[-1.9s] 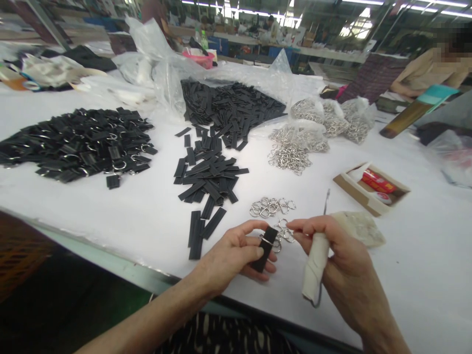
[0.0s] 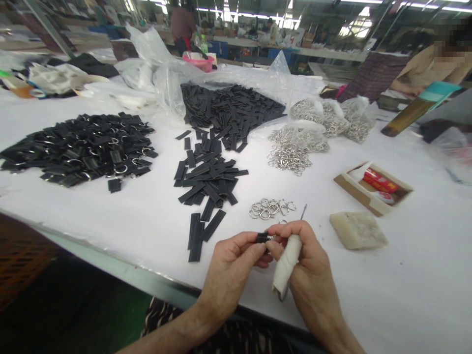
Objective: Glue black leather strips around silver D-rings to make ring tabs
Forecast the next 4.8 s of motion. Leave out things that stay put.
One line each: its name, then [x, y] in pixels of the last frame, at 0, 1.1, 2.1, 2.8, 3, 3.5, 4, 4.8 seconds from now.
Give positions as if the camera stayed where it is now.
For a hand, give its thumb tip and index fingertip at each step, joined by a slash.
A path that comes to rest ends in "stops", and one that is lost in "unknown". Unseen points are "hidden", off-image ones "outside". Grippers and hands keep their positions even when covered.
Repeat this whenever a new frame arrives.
glue awl with white wrapped handle: [289, 258] [290, 253] [289, 248] [433, 280] [464, 285] outside [437, 250] [421, 268]
black leather strip threaded through a D-ring: [263, 239] [262, 239] [261, 237] [276, 242] [281, 240] [291, 233] [296, 237] [299, 247]
left hand: [269, 243]/[276, 239] [271, 243]/[276, 242] [270, 242]/[272, 245] [283, 242]/[283, 247] [289, 242]/[289, 247] [302, 238]/[295, 236] [308, 241]/[301, 240] [310, 251]/[308, 255]
right hand: [272, 240]/[276, 236] [271, 236]/[277, 239] [270, 234]/[275, 238] [384, 242]/[364, 238] [410, 244]/[406, 249] [421, 235]/[416, 253] [394, 224]/[397, 244] [371, 241]/[375, 263]

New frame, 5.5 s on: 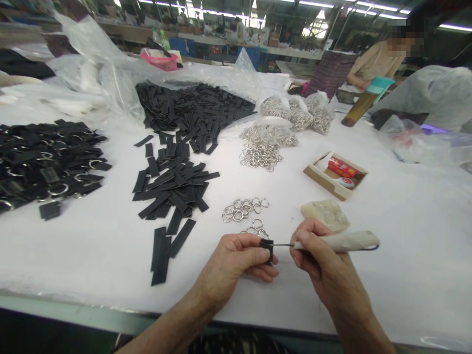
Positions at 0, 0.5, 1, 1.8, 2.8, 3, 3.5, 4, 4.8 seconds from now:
glue awl with white wrapped handle: [336, 242] [366, 232] [367, 259] [284, 269] [283, 265] [277, 265] [252, 267] [250, 270] [251, 257]
black leather strip threaded through a D-ring: [267, 250] [266, 256] [251, 255] [240, 257] [242, 263] [238, 255] [223, 247] [206, 265] [206, 266]
left hand: [273, 251]/[277, 255] [274, 258]/[275, 265] [260, 254]/[261, 263] [244, 252]/[254, 256] [245, 258]/[250, 266] [241, 250]/[246, 255] [224, 251]/[232, 255] [208, 263]/[210, 268] [201, 266]/[204, 258]
right hand: [297, 230]/[303, 251] [320, 222]/[329, 239] [313, 238]/[322, 262] [255, 244]/[255, 244] [250, 248]/[253, 251] [249, 245]/[253, 245] [228, 248]/[232, 248] [216, 257]/[221, 255] [218, 256]/[222, 249]

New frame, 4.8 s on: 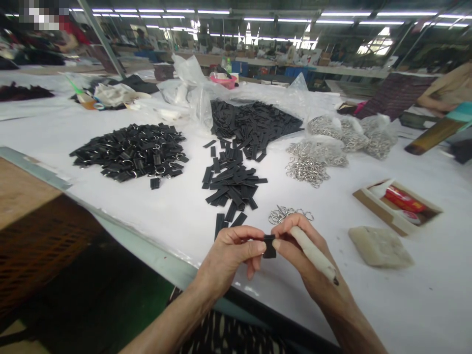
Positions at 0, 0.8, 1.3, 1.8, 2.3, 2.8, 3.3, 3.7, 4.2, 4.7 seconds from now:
glue awl with white wrapped handle: [310, 250] [307, 259] [311, 265] [303, 263] [295, 271] [310, 263] [317, 253] [313, 256] [307, 268] [296, 277]
left hand: [268, 244]/[266, 240] [270, 248]/[266, 245] [270, 251]/[265, 248] [267, 246]/[265, 248] [266, 246]/[265, 258] [271, 244]/[269, 249] [275, 247]/[275, 248] [269, 250]/[274, 256] [263, 238]/[266, 244] [263, 238]/[264, 244]
right hand: [278, 242]/[283, 237] [276, 244]/[280, 242] [276, 248]/[281, 244] [275, 245]/[280, 244] [273, 247]/[277, 249] [279, 242]/[285, 244] [280, 242]/[288, 239] [276, 243]/[283, 241] [273, 246]/[280, 245] [270, 248]/[274, 248]

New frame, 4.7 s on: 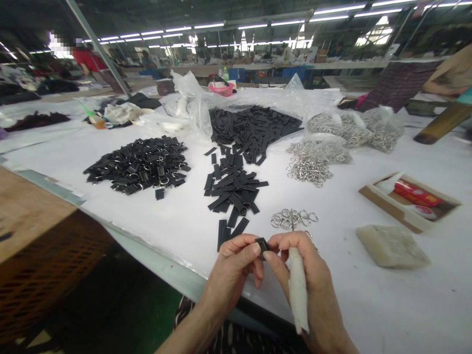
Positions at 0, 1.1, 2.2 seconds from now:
black leather strip threaded through a D-ring: [262, 247] [252, 243] hidden
left hand: [263, 243]/[265, 249] [251, 239]/[251, 244] [236, 235]/[241, 237]
right hand: [270, 253]/[274, 253] [272, 258]/[280, 257] [294, 259]/[282, 261]

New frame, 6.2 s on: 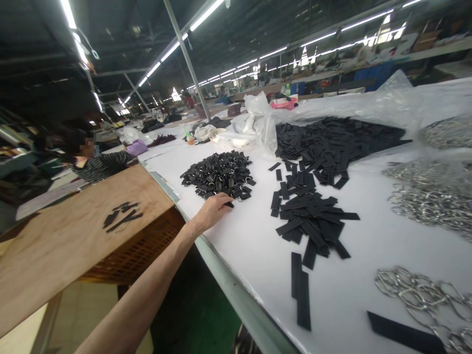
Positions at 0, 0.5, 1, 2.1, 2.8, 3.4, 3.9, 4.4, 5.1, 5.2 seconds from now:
black leather strip: hidden [397, 322] [400, 320] [428, 348] outside [415, 335] [407, 328] [418, 343] stops
silver D-ring: hidden hidden hidden outside outside [415, 333] [410, 333] outside hidden hidden
left hand: [229, 207]/[237, 204] [239, 208]/[240, 201] [378, 324]/[378, 325] [428, 352]/outside outside outside/[412, 320] [432, 351]/[418, 332] [438, 349]/[418, 353] outside outside

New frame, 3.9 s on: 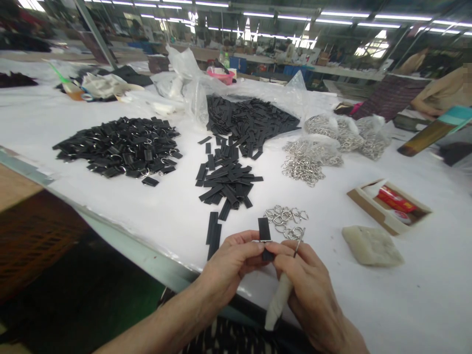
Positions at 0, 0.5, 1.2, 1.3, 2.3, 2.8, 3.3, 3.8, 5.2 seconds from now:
glue awl with white wrapped handle: [282, 292] [300, 299] [292, 269] [296, 268] [296, 268] [293, 267] [290, 266] [290, 266] [459, 263]
black leather strip: [265, 240] [267, 245] [269, 245] [267, 245] [268, 246] [268, 243] [268, 243] [268, 242] [305, 253]
silver D-ring: [265, 242] [269, 255] hidden hidden hidden hidden hidden hidden hidden
left hand: [272, 246]/[269, 240] [274, 244]/[268, 251] [275, 253]/[283, 257] [273, 252]/[281, 251] [275, 251]/[284, 251] [275, 247]/[278, 252] [276, 246]/[281, 247] [275, 246]/[281, 253] [313, 253]/[312, 263]
right hand: [283, 262]/[270, 273] [285, 270]/[285, 279] [274, 250]/[282, 251] [276, 248]/[287, 250] [276, 246]/[288, 251] [276, 243]/[285, 250] [276, 244]/[282, 249] [275, 243]/[283, 249] [405, 234]/[409, 254]

